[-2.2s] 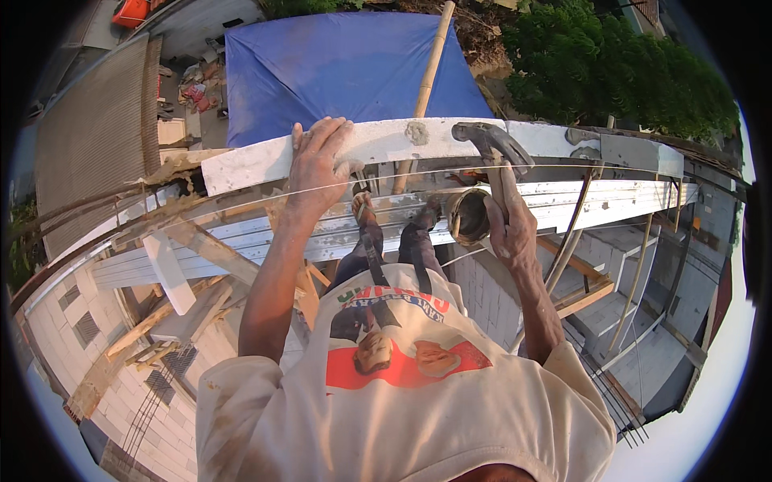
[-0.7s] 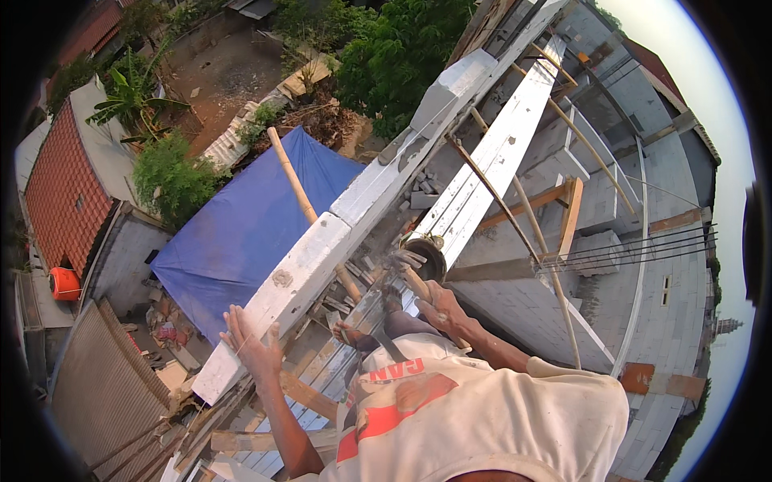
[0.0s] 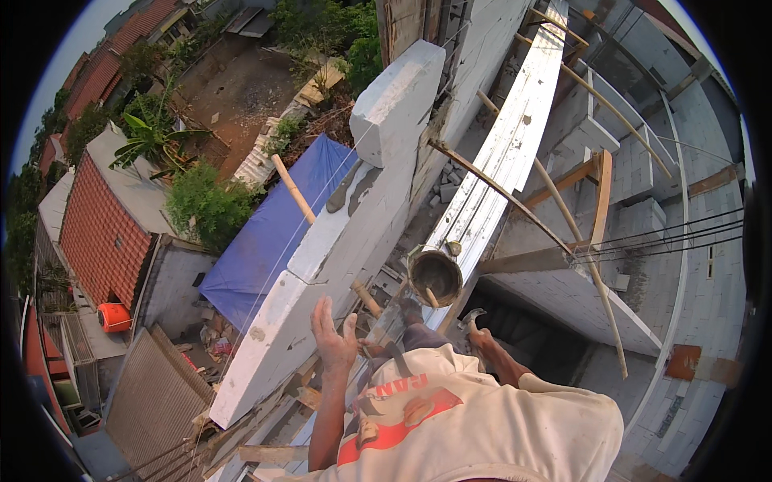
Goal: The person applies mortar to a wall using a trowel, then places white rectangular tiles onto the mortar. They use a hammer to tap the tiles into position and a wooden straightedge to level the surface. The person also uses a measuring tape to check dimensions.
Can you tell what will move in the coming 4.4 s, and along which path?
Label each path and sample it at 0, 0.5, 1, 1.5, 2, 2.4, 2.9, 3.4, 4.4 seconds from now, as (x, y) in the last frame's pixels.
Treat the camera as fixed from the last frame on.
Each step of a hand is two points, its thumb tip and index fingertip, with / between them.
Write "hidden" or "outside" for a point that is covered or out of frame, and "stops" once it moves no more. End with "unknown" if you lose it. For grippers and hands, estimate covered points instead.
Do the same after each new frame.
claw hammer with wooden handle: (475, 334) (475, 272) (477, 279) (481, 278) (479, 240) (473, 240) (477, 327) (471, 346) (467, 232)
left hand: (355, 315)/(330, 295) (410, 87)/(386, 61) (395, 1)/(367, 8) (383, 0)/(359, 5) outside/(351, 1) outside outside/(357, 0) (453, 235)/(453, 214) (389, 354)/(364, 343)
right hand: (467, 330)/(468, 335) (467, 275)/(470, 276) (468, 284)/(471, 286) (471, 284)/(474, 287) (469, 245)/(473, 247) (462, 246)/(466, 247) (475, 309)/(477, 310) (464, 337)/(463, 339) (466, 247)/(474, 239)

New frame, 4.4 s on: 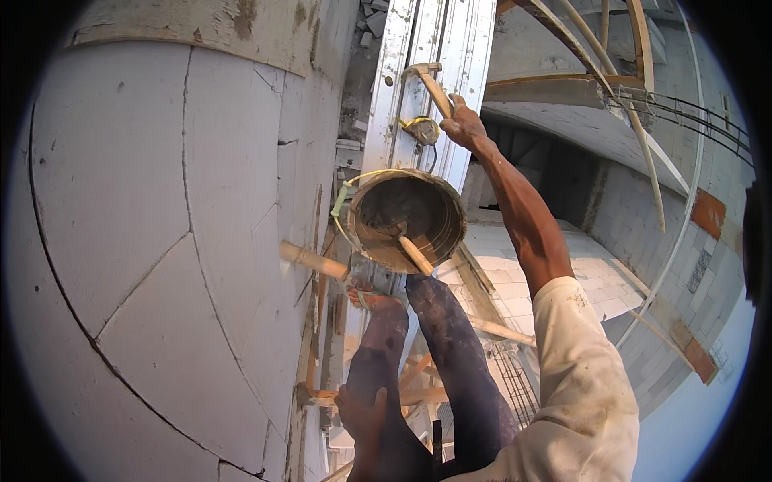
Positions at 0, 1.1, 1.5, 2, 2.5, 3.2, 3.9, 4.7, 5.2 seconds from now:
long mortar-stained wooden stick: (564, 36) outside hidden outside hidden hidden hidden hidden hidden
left hand: (383, 393)/(342, 387) (393, 388)/(362, 377) (381, 399)/(356, 384) (360, 405)/(341, 390) (372, 410)/(359, 396) (366, 410)/(351, 393) (359, 390)/(342, 373) (343, 395)/(334, 376) (344, 394)/(337, 381)
right hand: (444, 123)/(452, 100) outside unknown

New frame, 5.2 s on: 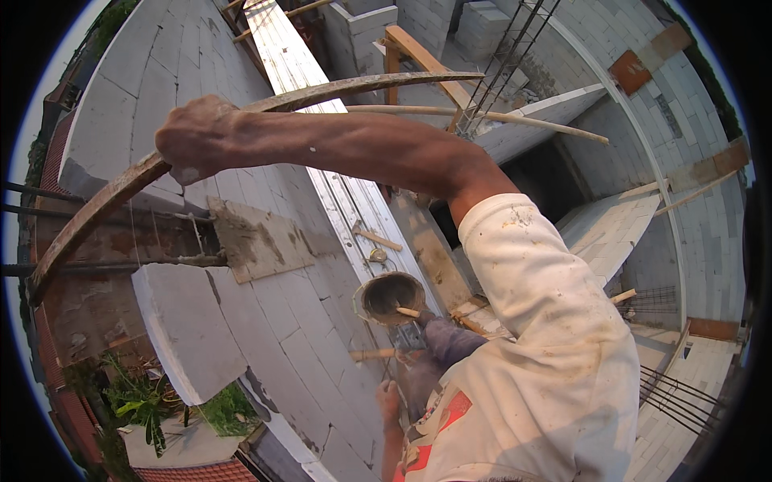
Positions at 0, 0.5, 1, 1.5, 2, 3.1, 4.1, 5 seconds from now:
long mortar-stained wooden stick: (223, 124) (235, 95) (224, 87) (234, 125) (231, 118) (218, 79) (223, 89) (241, 139)
left hand: (393, 382)/(392, 383) (391, 373)/(382, 372) (171, 369)/(150, 362) (69, 327)/(49, 318) (79, 306)/(56, 297) (104, 246)/(102, 235) (76, 219)/(68, 205) (74, 224)/(78, 177)
right hand: (195, 159)/(200, 155) (202, 126)/(213, 118) (207, 115)/(212, 104) (215, 150)/(217, 139) (212, 143)/(218, 133) (204, 104)/(217, 91) (211, 121)/(221, 108) (223, 164)/(225, 153)

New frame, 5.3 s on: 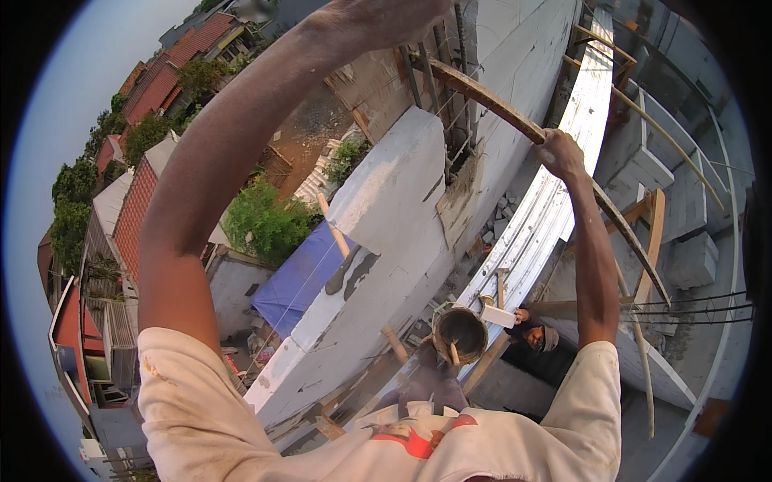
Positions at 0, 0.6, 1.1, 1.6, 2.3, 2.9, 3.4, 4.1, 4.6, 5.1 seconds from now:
long mortar-stained wooden stick: (557, 149) (553, 148) (553, 152) (552, 151) (551, 153) (549, 150) (546, 151) (542, 150) (557, 164) (557, 164)
left hand: (434, 25)/outside (343, 49)/(344, 38) (340, 48)/(342, 39) (340, 47)/(342, 33) (347, 80)/(318, 50) (355, 98)/(332, 76) (356, 96)/(332, 75) (356, 95)/(319, 75) (386, 247)/(335, 236) (390, 280)/(347, 258)
right hand: (539, 151)/(540, 143) (535, 149)/(540, 143) (532, 151)/(539, 145) (528, 150)/(535, 146) (526, 150)/(541, 121) (530, 145)/(533, 132) (530, 149)/(533, 134) (524, 150)/(534, 118) (438, 163)/(450, 135) (468, 224)/(469, 218)

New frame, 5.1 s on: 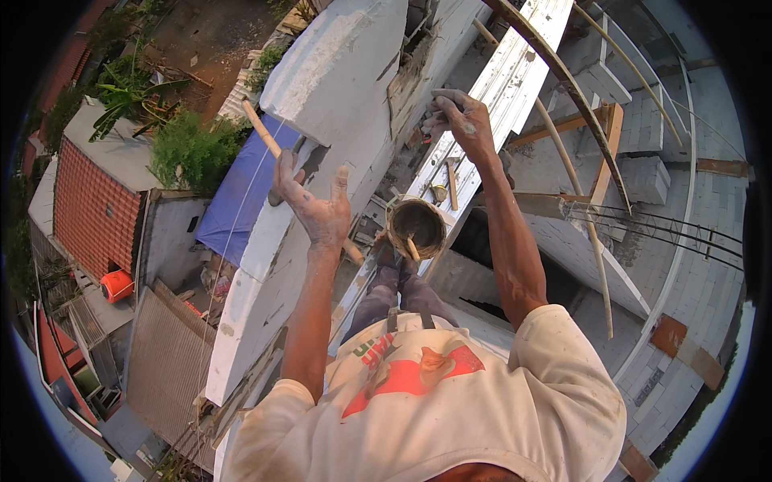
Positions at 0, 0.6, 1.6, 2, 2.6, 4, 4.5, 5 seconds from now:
claw hammer with wooden handle: (452, 182) (452, 182) (456, 184) (423, 161) (418, 42) (445, 8) (420, 15) (417, 136)
left hand: (349, 174)/(294, 155) (387, 319)/(361, 301) (383, 282)/(365, 266) (346, 129)/(263, 113) (343, 99)/(284, 84) (344, 99)/(281, 86) (344, 98)/(283, 84) (337, 98)/(279, 86)
right hand: (436, 106)/(435, 100) (456, 278)/(459, 281) (451, 208)/(454, 216) (417, 187)/(418, 198) (417, 103)/(425, 50) (434, 60)/(450, 11) (426, 76)/(434, 21) (396, 151)/(409, 138)

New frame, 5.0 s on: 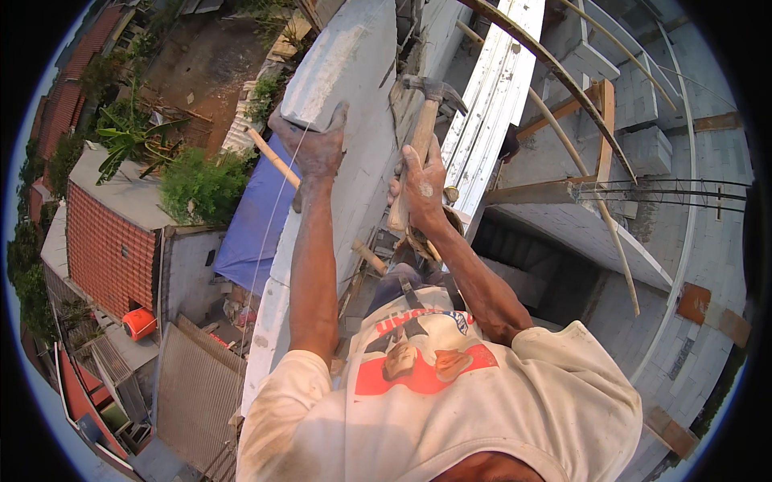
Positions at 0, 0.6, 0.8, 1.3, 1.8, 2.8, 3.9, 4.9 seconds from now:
claw hammer with wooden handle: (422, 133) (401, 135) (404, 125) (407, 113) (395, 34) (497, 269) (404, 280) (402, 283)
trowel with wooden handle: (432, 249) (432, 249) (432, 249) (432, 249) (432, 249) (432, 249) (432, 249) (451, 231)
left hand: (346, 106)/(292, 101) (343, 107)/(291, 104) (343, 107)/(292, 103) (348, 108)/(294, 100) (354, 106)/(297, 100) (350, 108)/(279, 103) (391, 350)/(368, 344) (388, 345)/(370, 342)
right hand: (406, 146)/(416, 135) (384, 141)/(389, 142) (388, 135)/(393, 136) (392, 124)/(395, 124) (423, 77)/(428, 25) (489, 287)/(486, 291) (403, 300)/(411, 289) (452, 240)/(455, 238)

